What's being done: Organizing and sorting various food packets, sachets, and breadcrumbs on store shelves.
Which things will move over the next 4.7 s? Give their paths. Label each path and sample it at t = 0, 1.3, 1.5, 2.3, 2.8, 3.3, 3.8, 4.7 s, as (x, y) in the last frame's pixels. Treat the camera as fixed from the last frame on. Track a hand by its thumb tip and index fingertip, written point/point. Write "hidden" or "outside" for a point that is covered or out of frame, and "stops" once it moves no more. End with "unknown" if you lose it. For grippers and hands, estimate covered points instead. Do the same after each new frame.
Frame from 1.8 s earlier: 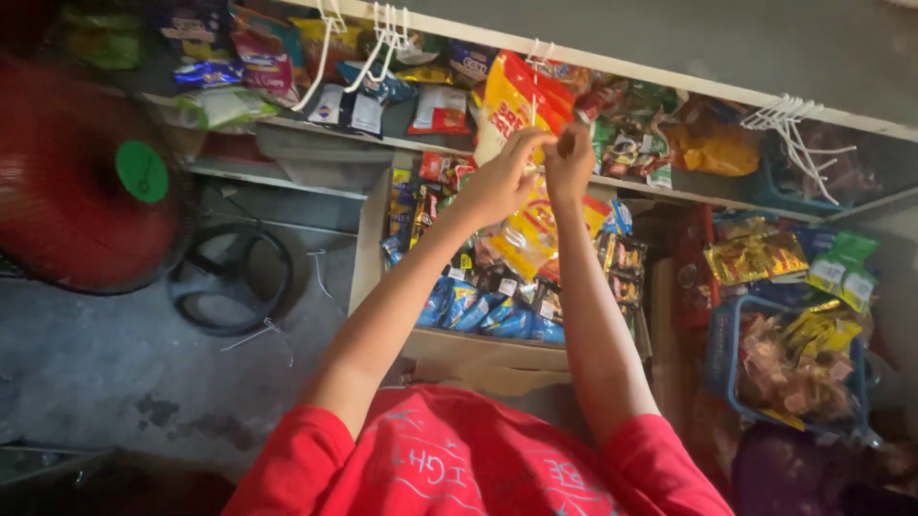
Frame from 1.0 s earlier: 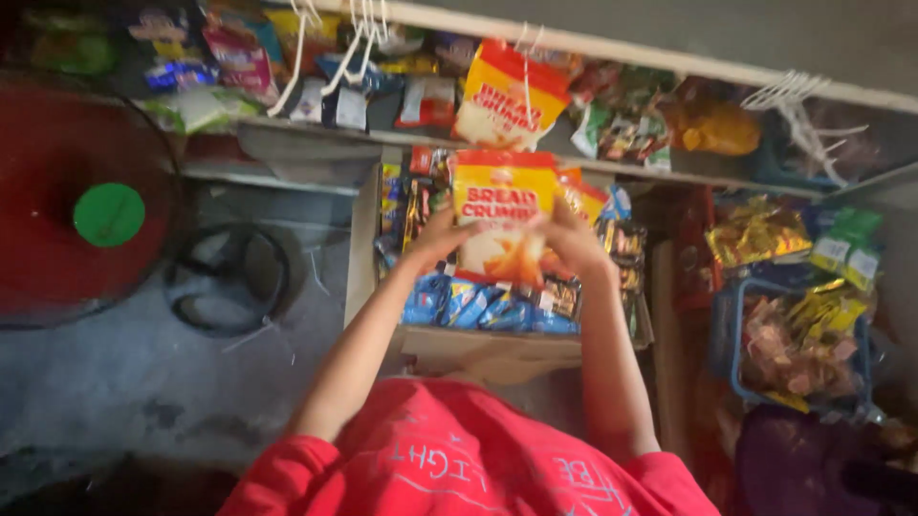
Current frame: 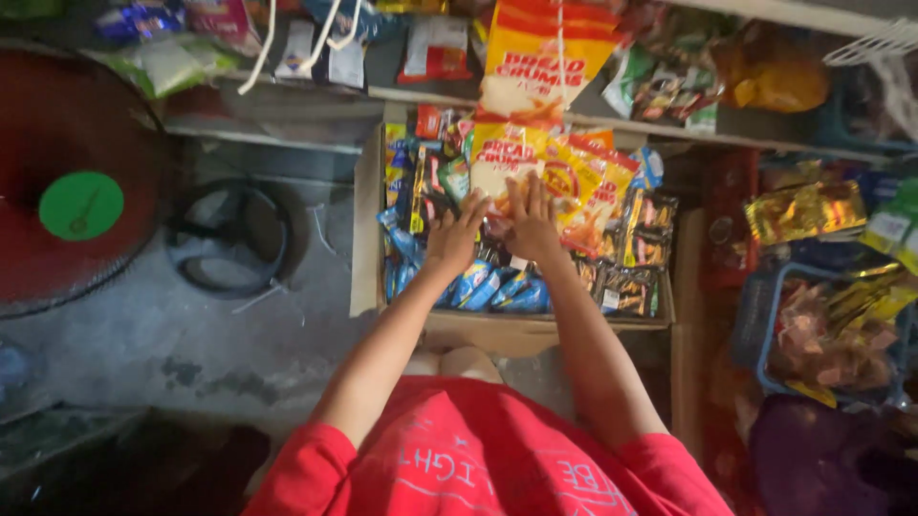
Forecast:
yellow bread crumbs packet: (508, 168) (482, 161) (482, 161) (482, 161) (482, 161) (482, 161) (482, 161) hidden
yellow bread crumbs packet: (541, 64) (527, 118) (530, 131) (566, 265) (532, 189) (539, 160) (534, 156) (547, 373)
yellow bread crumbs packet: hidden hidden hidden (520, 65) (520, 65) (520, 65) (520, 65) (533, 89)
left hand: (468, 241)/(486, 196) (555, 142)/(563, 123) (553, 147)/(564, 125) (527, 225)/(531, 183) (502, 249)/(486, 189) (497, 233)/(505, 187) (490, 232)/(502, 181) (550, 186)/(547, 106)
right hand: (495, 225)/(512, 174) (569, 100)/(586, 68) (561, 86)/(584, 26) (609, 146)/(613, 136) (510, 189)/(540, 159) (502, 202)/(519, 171) (505, 194)/(522, 164) (543, 92)/(615, 36)

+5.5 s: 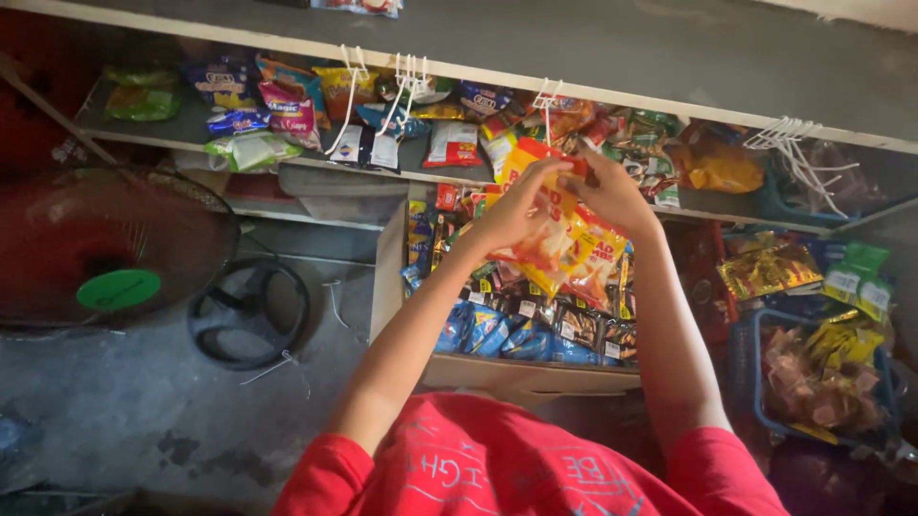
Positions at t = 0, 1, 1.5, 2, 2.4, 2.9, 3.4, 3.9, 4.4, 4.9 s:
yellow bread crumbs packet: (559, 258) (559, 258) (559, 258) (529, 175) (529, 195) (531, 214) (531, 197) stops
yellow bread crumbs packet: (539, 204) (489, 259) (510, 209) (468, 206) (457, 208) (459, 215) stops
left hand: (548, 207)/(570, 164) (479, 261)/(474, 254) (475, 244)/(463, 223) (465, 275)/(464, 227) (447, 263)/(453, 231) (465, 273)/(463, 241) (366, 126)/(383, 130) outside outside outside
right hand: (566, 179)/(573, 168) (506, 271)/(507, 242) (515, 234)/(536, 212) (501, 249)/(513, 213) (507, 268)/(506, 225) (499, 260)/(511, 225) (481, 195)/(466, 169) outside outside outside

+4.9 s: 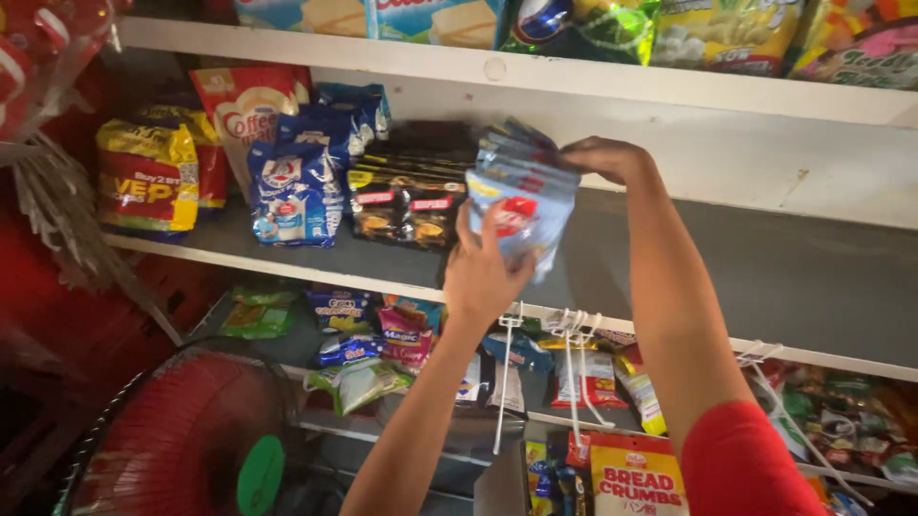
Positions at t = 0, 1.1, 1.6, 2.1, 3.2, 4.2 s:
light blue Nescafe sachet strip: (522, 151) (665, 247) (689, 262) stops
light blue Nescafe sachet strip: (516, 218) (556, 232) (588, 252) stops
stack of black Kopiko sachets: (409, 201) (409, 201) (424, 193) (443, 201) (434, 200) (440, 209)
brown and gold sachet strip: hidden (418, 133) (418, 133) (418, 133) hidden (487, 224)
left hand: (534, 254)/(495, 198) (549, 273)/(508, 188) (436, 256)/(391, 206) (433, 249)/(400, 190) (396, 246)/(374, 194) (388, 262)/(401, 205)
right hand: (562, 151)/(556, 153) (758, 207)/(760, 184) (475, 194)/(474, 172) (463, 116)/(463, 122) (487, 203)/(489, 163) (487, 250)/(496, 243)

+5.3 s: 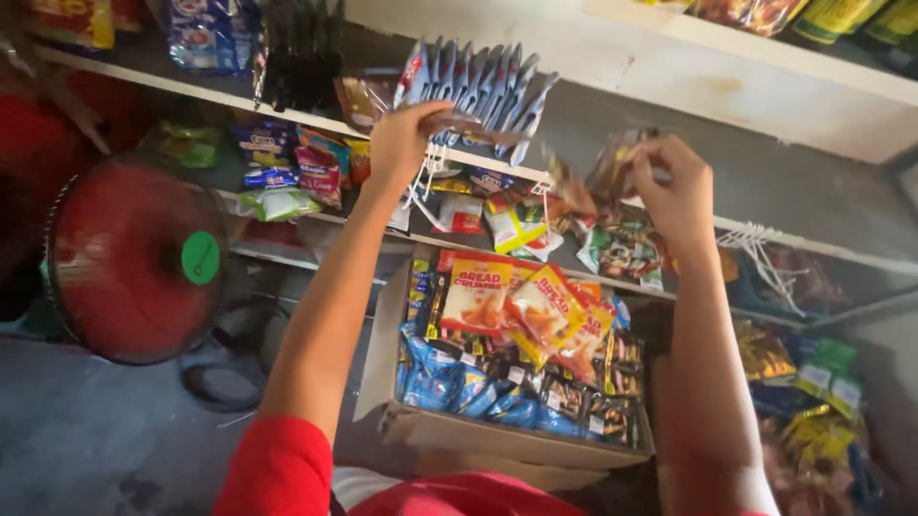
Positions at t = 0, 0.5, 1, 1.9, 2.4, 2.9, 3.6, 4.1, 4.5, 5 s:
brown and gold sachet strip: (552, 161) (545, 205) (554, 211) (569, 221) (527, 326) (511, 297) (490, 285) (501, 278) (510, 288) (510, 288)
left hand: (431, 119)/(448, 99) (616, 73)/(629, 58) unknown
right hand: (633, 159)/(630, 156) (579, 222)/(651, 133) (524, 212)/(578, 171) (630, 265)/(622, 250) (599, 341)/(606, 308) (567, 339)/(577, 303) (509, 331)/(529, 290) (516, 327)/(538, 286) (524, 234)/(524, 197) (491, 130)/(531, 83)

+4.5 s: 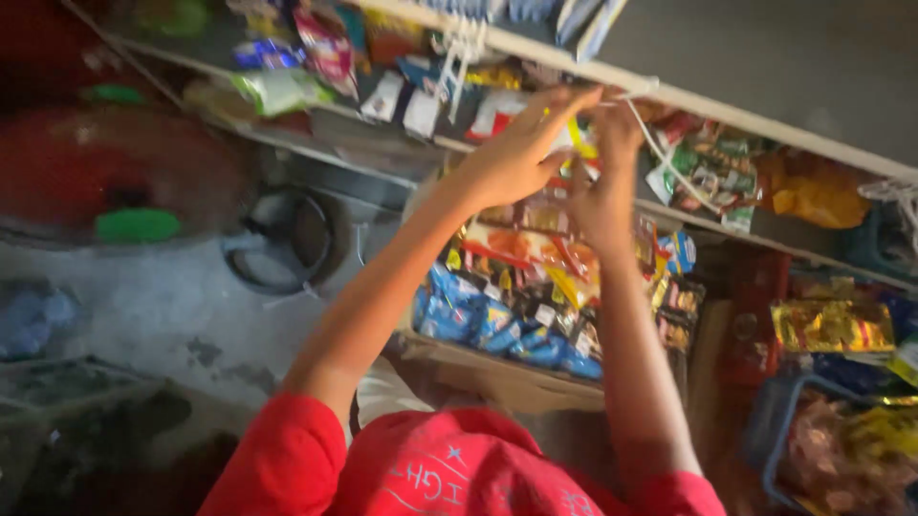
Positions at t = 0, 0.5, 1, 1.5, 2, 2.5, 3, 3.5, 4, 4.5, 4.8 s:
light blue Nescafe sachet strip: (585, 20) outside outside outside (679, 147) (591, 130) (639, 202) (720, 192) (682, 235) (543, 250) (535, 241)
left hand: (565, 170)/(591, 114) (554, 103)/(558, 43) (535, 115)/(548, 66) (580, 59)/outside (551, 120)/(554, 88) (633, 203)/(619, 160) (680, 324)/(711, 264) (605, 310)/(567, 218) (549, 259)/(560, 242) (525, 319)/(542, 257) (520, 309)/(532, 244)
right hand: (580, 162)/(588, 109) outside (564, 11)/outside (803, 57)/(897, 23) (719, 245)/(771, 225) (547, 225)/(625, 183) (635, 223)/(624, 197) (698, 243)/(677, 198) (804, 315)/(793, 262) (641, 320)/(666, 315) (549, 291)/(593, 254)

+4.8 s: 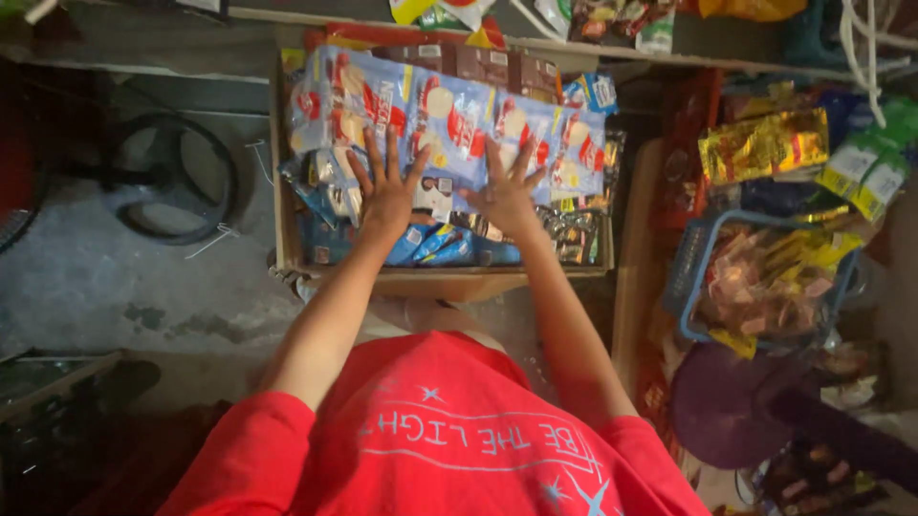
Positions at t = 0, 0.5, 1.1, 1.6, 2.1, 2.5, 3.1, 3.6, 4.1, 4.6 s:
light blue Nescafe sachet strip: (450, 129) (456, 124) (473, 135) stops
light blue Nescafe sachet strip: outside outside outside outside outside outside outside (402, 188) (443, 215) (431, 169)
left hand: (435, 220)/(426, 142) (435, 216)/(430, 139) (347, 112)/(355, 70) outside outside outside outside (380, 185)/(403, 124) (353, 209)/(367, 198) (418, 193)/(394, 138)
right hand: (462, 193)/(500, 137) (461, 187)/(493, 126) (396, 115)/(390, 56) outside outside outside outside (533, 161)/(509, 138) (605, 209)/(593, 202) (448, 216)/(454, 163)

